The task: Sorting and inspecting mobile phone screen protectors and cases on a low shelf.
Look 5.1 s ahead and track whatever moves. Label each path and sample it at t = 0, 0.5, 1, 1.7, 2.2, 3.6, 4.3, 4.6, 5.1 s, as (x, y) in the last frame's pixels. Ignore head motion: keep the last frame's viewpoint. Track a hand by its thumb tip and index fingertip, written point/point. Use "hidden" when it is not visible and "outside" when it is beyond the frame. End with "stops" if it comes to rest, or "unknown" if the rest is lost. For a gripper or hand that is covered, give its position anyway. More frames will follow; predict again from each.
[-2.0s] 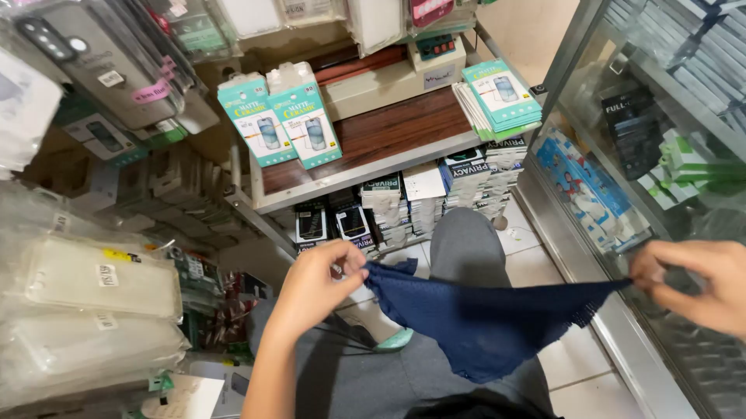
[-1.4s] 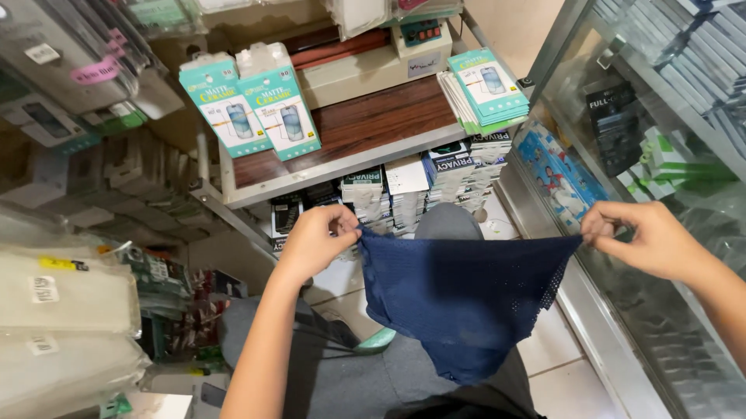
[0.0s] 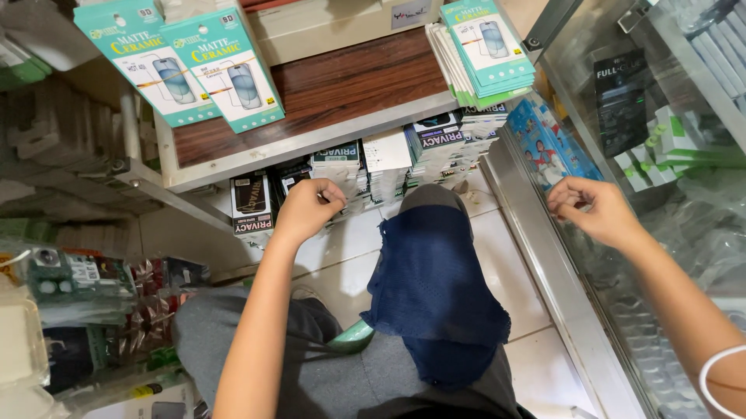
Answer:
navy blue cloth: (439, 293) (439, 293) (439, 293) (439, 293) (440, 292) (442, 291) (443, 291) (437, 294) (419, 289)
left hand: (342, 203)/(341, 201) (335, 239)/(336, 235) (348, 287)/(349, 284) (358, 297)/(352, 296) (369, 305)/(362, 303) (373, 278)/(374, 301) (376, 303)/(374, 302) (364, 297)/(361, 298) (342, 311)/(330, 313)
right hand: (562, 207)/(551, 202) (529, 205)/(522, 202) (421, 205)/(419, 200) (363, 224)/(360, 217) (374, 233)/(369, 223) (380, 230)/(372, 224) (380, 229)/(372, 222) (375, 225)/(366, 219) (365, 205)/(359, 197)

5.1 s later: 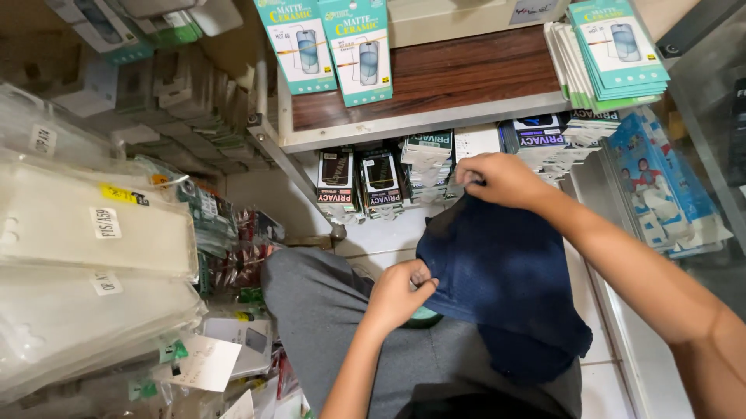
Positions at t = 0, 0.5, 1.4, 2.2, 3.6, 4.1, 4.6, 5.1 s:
navy blue cloth: (507, 279) (559, 278) (571, 289) (575, 300) (567, 294) (566, 201) (595, 160) (597, 162)
left hand: (437, 283)/(423, 284) (565, 330)/(546, 323) (628, 377)/(616, 356) (535, 287)/(521, 281) (539, 293)/(529, 273) (519, 198)/(516, 179) (501, 146)/(503, 127) (496, 181)/(507, 149)
right hand: (468, 188)/(462, 180) (586, 198)/(576, 190) (634, 218)/(630, 211) (595, 217)/(589, 208) (573, 197)/(575, 191) (679, 135)/(683, 129) (697, 104)/(701, 97) (681, 87)/(684, 82)

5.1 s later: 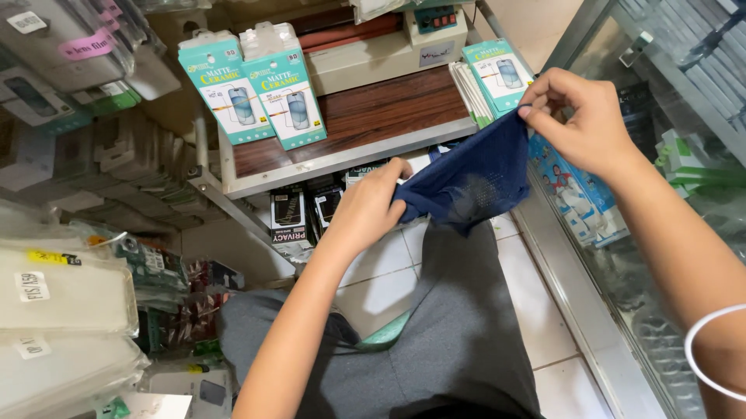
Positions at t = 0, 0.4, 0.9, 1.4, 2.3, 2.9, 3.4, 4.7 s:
navy blue cloth: (472, 178) (475, 185) (468, 179) (458, 180) (432, 168) (413, 172) (406, 177) (399, 190)
left hand: (401, 203)/(405, 174) (405, 225)/(432, 208) (419, 228)/(422, 193) (391, 203)/(409, 184) (401, 242)/(383, 159) (369, 213)/(354, 158) (361, 204)/(350, 158) (324, 183)/(316, 168)
right hand: (526, 110)/(528, 106) (521, 108)/(523, 102) (522, 108)/(524, 102) (519, 107)/(522, 102) (511, 105)/(519, 105) (492, 119)/(497, 111) stops

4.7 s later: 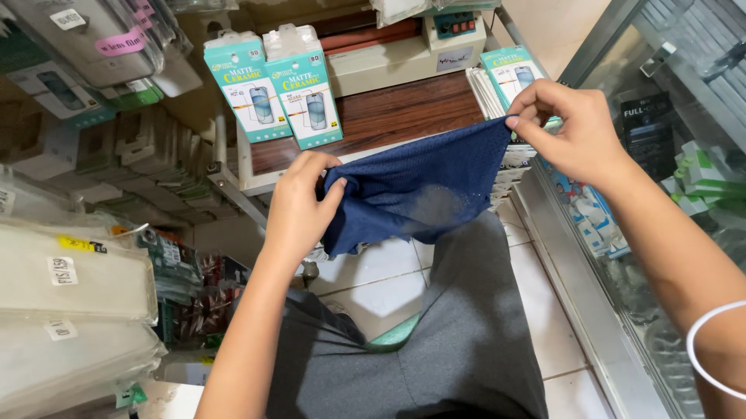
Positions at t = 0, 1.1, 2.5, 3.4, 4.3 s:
navy blue cloth: (417, 190) (486, 299) (473, 306) (468, 311) (471, 236)
left hand: (343, 181)/(336, 165) (420, 255)/(422, 246) (396, 302)/(400, 285) (423, 290)/(418, 288) (475, 246)/(475, 218)
right hand: (512, 122)/(517, 115) (581, 252)/(580, 250) (551, 302)/(544, 296) (435, 278)/(437, 261) (497, 239)/(478, 200)

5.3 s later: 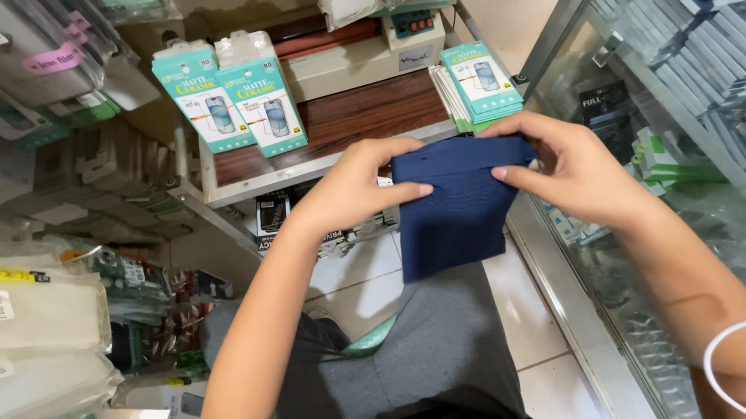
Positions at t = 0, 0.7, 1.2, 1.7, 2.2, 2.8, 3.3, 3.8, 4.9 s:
navy blue cloth: (455, 204) (457, 287) (457, 285) (459, 264) stops
left hand: (428, 193)/(433, 161) (431, 343)/(447, 315) (436, 339)/(445, 309) (437, 248)/(426, 249) (419, 235)/(400, 223) (456, 262)/(439, 228) (449, 264)/(437, 232) (451, 262)/(435, 232) (410, 247)/(405, 239)
right hand: (497, 176)/(485, 139) (504, 343)/(486, 319) (500, 335)/(485, 310) (479, 250)/(477, 234) (487, 235)/(486, 216) (459, 258)/(457, 224) (449, 262)/(447, 231) (452, 264)/(454, 230) (487, 245)/(487, 226)

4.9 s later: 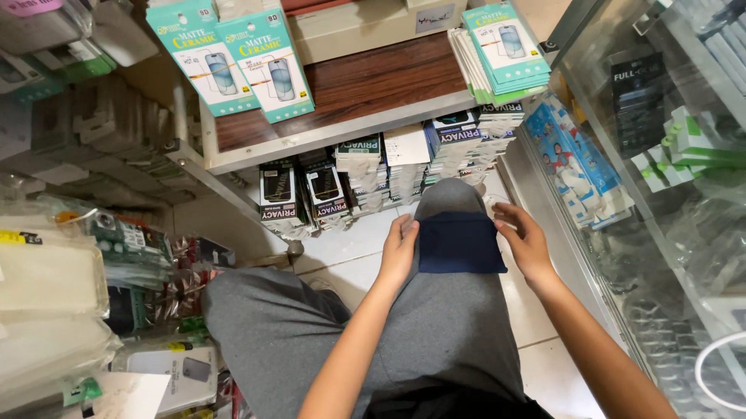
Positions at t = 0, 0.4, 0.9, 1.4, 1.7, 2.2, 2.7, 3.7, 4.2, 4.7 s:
navy blue cloth: (460, 243) (460, 243) (460, 243) (462, 245) (463, 245) (461, 229) (437, 227) (341, 239) (350, 220) (353, 182)
left hand: (415, 223)/(410, 214) (404, 222)/(412, 223) (409, 225)/(415, 229) (428, 229)/(428, 228) (433, 230)/(429, 223) (427, 217)/(425, 205) (397, 222)/(395, 202) (318, 239)/(320, 222) (328, 222)/(330, 209) (332, 180)/(333, 169)
right hand: (497, 224)/(498, 204) (513, 217)/(496, 215) (511, 218)/(493, 218) (500, 225)/(487, 220) (495, 230)/(485, 219) (499, 215)/(485, 205) (474, 203)/(465, 188) (369, 208)/(361, 197) (376, 197)/(368, 188) (380, 161)/(373, 154)

